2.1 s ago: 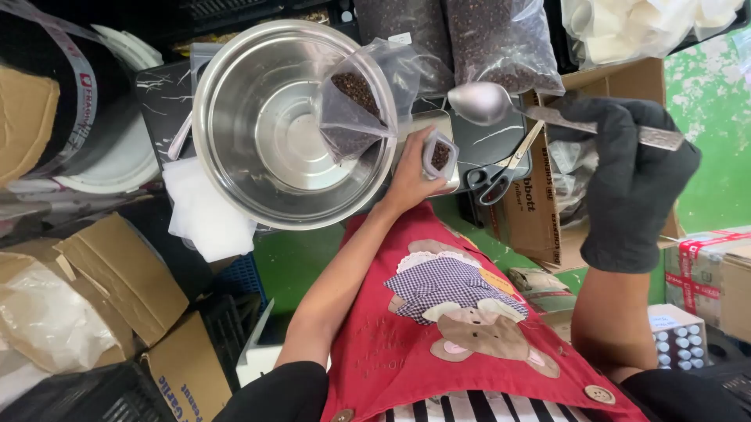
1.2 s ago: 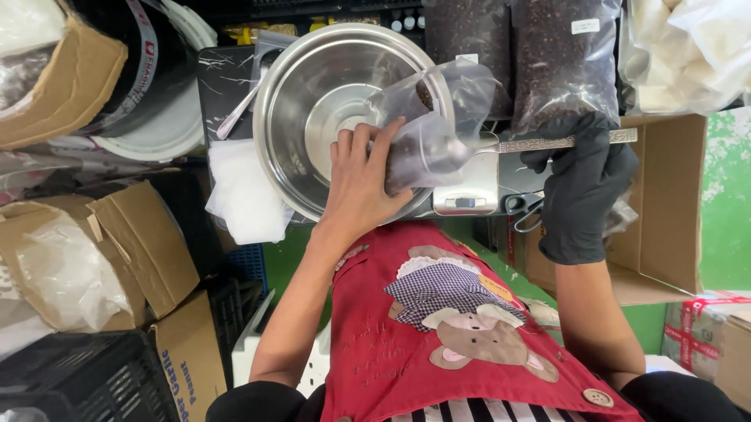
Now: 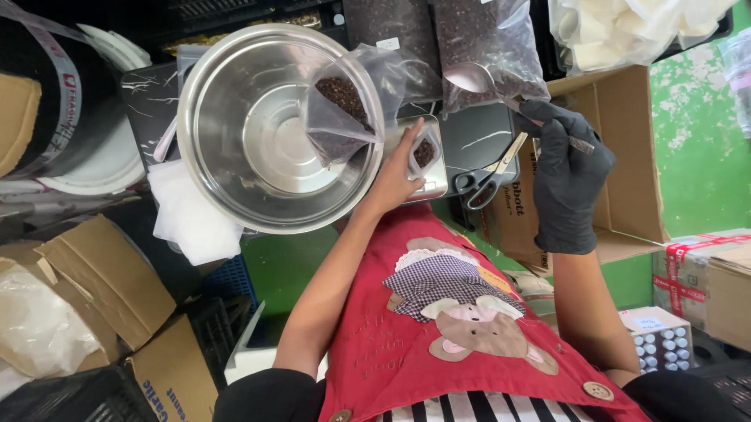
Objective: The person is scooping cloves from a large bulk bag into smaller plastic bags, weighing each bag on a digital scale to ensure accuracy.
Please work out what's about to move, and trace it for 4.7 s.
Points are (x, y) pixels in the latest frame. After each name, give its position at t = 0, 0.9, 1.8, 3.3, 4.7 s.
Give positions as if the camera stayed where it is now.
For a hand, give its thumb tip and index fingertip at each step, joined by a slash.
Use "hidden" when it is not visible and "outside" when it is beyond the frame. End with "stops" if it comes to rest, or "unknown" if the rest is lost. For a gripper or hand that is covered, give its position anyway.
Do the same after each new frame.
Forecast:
long metal spoon: (516, 107) (542, 127) (534, 211) (524, 87) (490, 146)
small zip pouch of cloves: (424, 154) (426, 153) (375, 184) (429, 175) (425, 159)
left hand: (424, 178)/(425, 115) (443, 191)/(416, 114) (341, 195)/(351, 151) (429, 187)/(431, 158) (420, 180)/(409, 135)
right hand: (551, 118)/(530, 107) (584, 137)/(560, 125) (630, 210)/(563, 220) (562, 109)/(546, 89) (478, 149)/(471, 136)

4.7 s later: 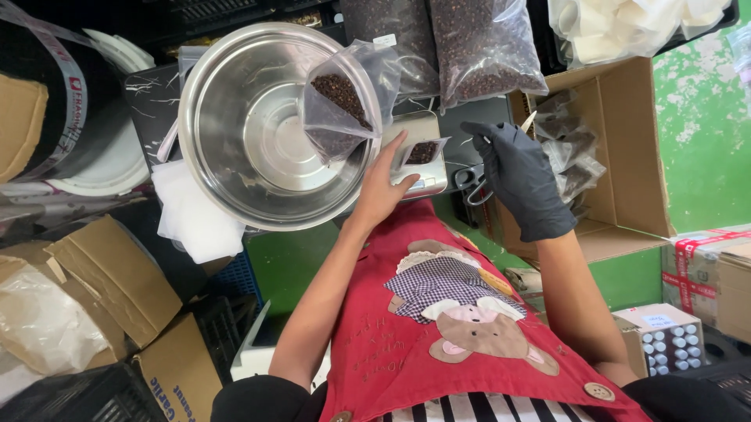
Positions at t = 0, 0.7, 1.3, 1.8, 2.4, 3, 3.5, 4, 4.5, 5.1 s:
long metal spoon: (486, 140) (505, 118) (358, 98) (401, 86) (345, 105) (407, 94) (421, 92) (442, 107) (553, 107) (560, 137)
small zip pouch of cloves: (422, 154) (420, 151) (340, 194) (306, 176) (304, 182) (310, 176) (325, 168) (343, 161) (412, 143) (424, 155)
left hand: (417, 176)/(405, 130) (405, 163)/(399, 166) (299, 178)/(310, 177) (266, 152)/(278, 156) (265, 157)/(277, 160) (270, 149)/(282, 155) (289, 140)/(298, 144) (310, 128)/(315, 143) (385, 140)/(389, 139) (402, 168)/(402, 164)
right hand: (474, 142)/(467, 130) (502, 111)/(503, 106) (345, 86)/(347, 85) (429, 75)/(415, 74) (347, 86)/(342, 87) (422, 71)/(421, 89) (444, 67)/(438, 79) (480, 86)/(464, 89) (627, 109)/(563, 113) (624, 113)/(581, 132)

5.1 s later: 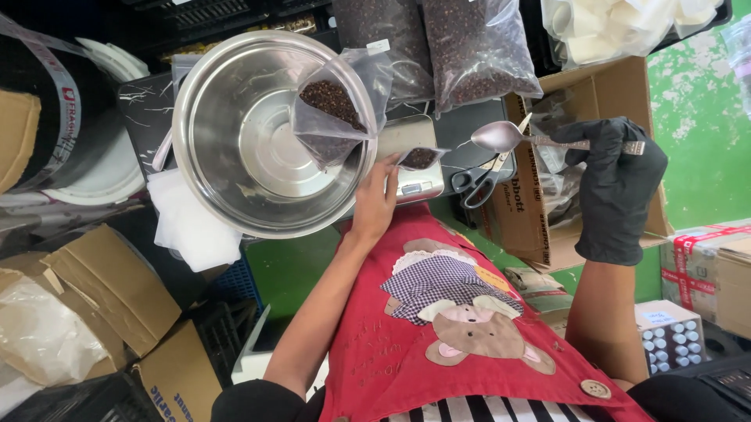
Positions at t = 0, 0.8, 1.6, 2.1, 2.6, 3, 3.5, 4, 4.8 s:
long metal spoon: (552, 142) (510, 146) (535, 129) (534, 159) (506, 146) (503, 141) (515, 109) (411, 96) (507, 104)
small zip pouch of cloves: (418, 159) (417, 163) (417, 158) (427, 194) (406, 209) (408, 213) (410, 188) (412, 160) (400, 167)
left hand: (397, 173)/(397, 169) (401, 179)/(388, 171) (402, 173)/(402, 168) (406, 170)/(403, 178) (390, 172)/(386, 186) (391, 174)/(387, 188) (390, 178)/(403, 176) (393, 171)/(402, 147) (389, 186)/(380, 148)
right hand: (614, 119)/(572, 137) (485, 138)/(475, 135) (552, 120)/(532, 107) (580, 121)/(532, 132) (553, 88)/(504, 140) (556, 72)/(523, 124) (614, 56)/(536, 99) (413, 106)/(416, 97) (551, 90)/(534, 99)

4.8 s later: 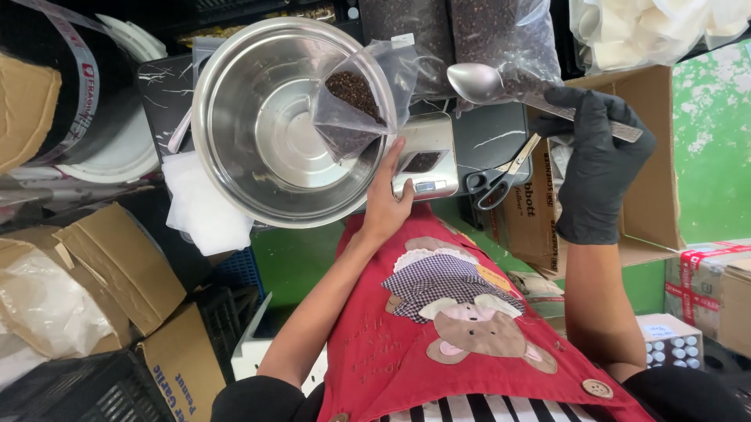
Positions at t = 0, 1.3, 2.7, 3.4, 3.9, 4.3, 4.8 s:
long metal spoon: (540, 105) (471, 155) (371, 91) (377, 89) (418, 112) (465, 159) (550, 174)
small zip pouch of cloves: (420, 163) (419, 163) (421, 189) (376, 194) (354, 180) (364, 174) (401, 175)
left hand: (408, 181)/(402, 142) (409, 183)/(396, 152) (405, 193)/(404, 192) (351, 197)/(349, 206) (328, 182)/(327, 193) (338, 164)/(325, 178) (371, 160)/(356, 172)
right hand: (588, 94)/(568, 102) (448, 158)/(447, 138) (379, 77)/(370, 85) (379, 76)/(376, 78) (429, 101)/(421, 124) (507, 168)/(478, 155) (583, 232)/(581, 171)

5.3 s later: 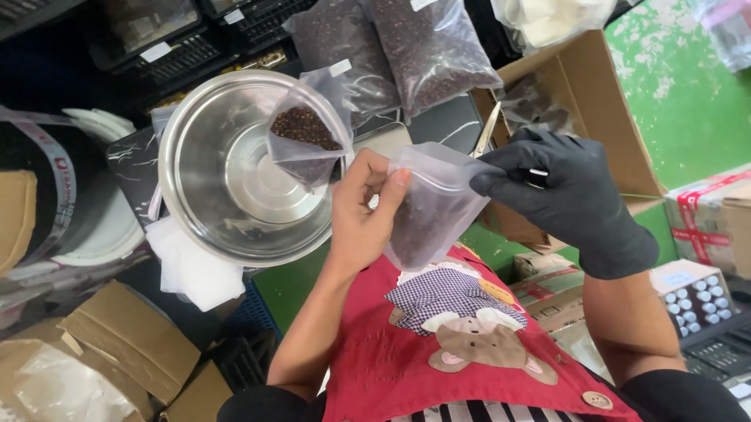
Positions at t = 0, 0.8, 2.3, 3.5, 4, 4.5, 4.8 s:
long metal spoon: (536, 172) (652, 209) (733, 192) hidden (706, 255) (710, 256) outside
small zip pouch of cloves: (434, 205) (535, 196) (552, 239) (540, 243) (541, 247) (559, 261) (580, 245)
left hand: (403, 171)/(392, 192) (565, 195)/(547, 169) (587, 252)/(573, 216) (562, 233)/(562, 198) (593, 243)/(595, 211) (619, 252)/(569, 266) (594, 214)/(589, 206)
right hand: (475, 183)/(485, 168) (573, 192)/(646, 103) (624, 226)/(619, 208) (534, 261)/(550, 222) (602, 201)/(631, 220) (587, 220)/(629, 205) (592, 213)/(636, 173)

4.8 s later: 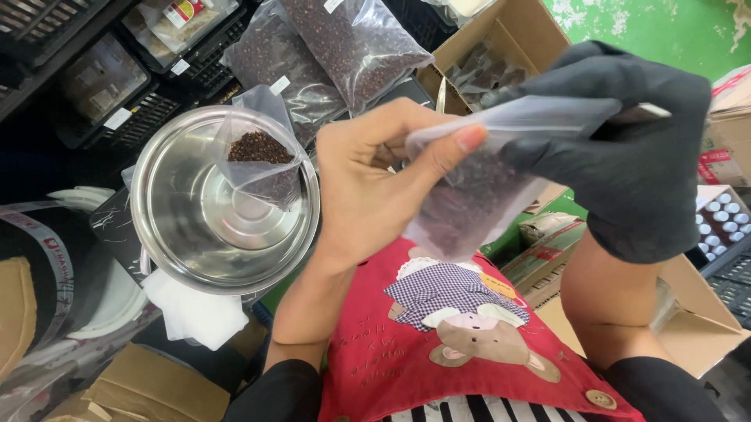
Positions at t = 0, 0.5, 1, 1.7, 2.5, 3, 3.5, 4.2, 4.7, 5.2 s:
long metal spoon: (640, 113) (587, 80) (465, 133) (468, 136) (508, 133) (515, 140) (513, 150) (416, 182) (353, 202) (292, 233)
small zip pouch of cloves: (490, 176) (467, 151) (375, 103) (355, 105) (412, 106) (443, 109) (431, 110) hidden hidden hidden
empty frosted zip pouch: (196, 311) (196, 311) (196, 311) (196, 311) (196, 311) (196, 311) (196, 311) (206, 301) (147, 332) (266, 208)
left hand: (473, 138)/(470, 133) (340, 118)/(443, 83) (317, 121)/(321, 131) (279, 154)/(296, 171) (439, 156)/(379, 129) (462, 135)/(408, 97) (408, 140)/(325, 71) (214, 298)/(182, 327) (114, 334)/(108, 336) (225, 276)/(182, 276)
right hand: (496, 143)/(524, 93) (464, 93)/(477, 60) (411, 171)/(425, 124) (417, 138)/(432, 125) (453, 130)/(447, 118) (460, 157)/(485, 149) (457, 145)/(460, 140) (469, 136)/(481, 150) (326, 220)/(313, 199) (248, 231)/(257, 233)

